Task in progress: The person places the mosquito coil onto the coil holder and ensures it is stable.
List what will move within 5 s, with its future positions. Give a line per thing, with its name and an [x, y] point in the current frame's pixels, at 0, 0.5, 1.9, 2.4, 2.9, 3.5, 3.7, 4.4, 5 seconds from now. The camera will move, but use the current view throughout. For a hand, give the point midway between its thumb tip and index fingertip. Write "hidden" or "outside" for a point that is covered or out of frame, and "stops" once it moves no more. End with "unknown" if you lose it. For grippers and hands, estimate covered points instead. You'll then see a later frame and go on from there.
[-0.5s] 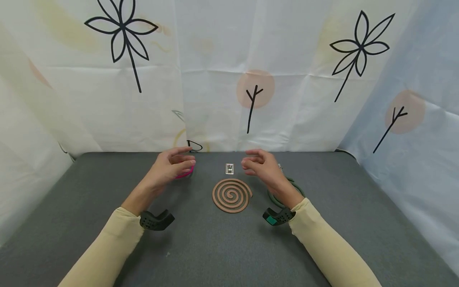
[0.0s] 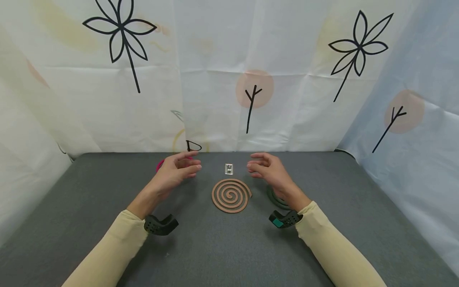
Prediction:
left hand: [197, 160] [203, 166] [212, 182] stops
right hand: [249, 161] [250, 166] [244, 177] stops

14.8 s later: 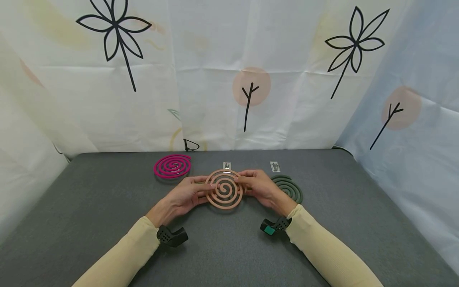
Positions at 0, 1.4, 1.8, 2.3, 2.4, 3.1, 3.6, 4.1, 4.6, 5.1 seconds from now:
tan spiral mosquito coil: [224, 189] [221, 188] [221, 188] [223, 185] [223, 185] [226, 181] stops
left hand: [214, 182] [212, 181] [212, 181] [212, 179] [213, 178] [216, 176] [214, 173] [213, 172] [211, 170] [210, 168]
right hand: [233, 179] [228, 182] [228, 183] [228, 180] [228, 179] [234, 172] [235, 170] [236, 168] stops

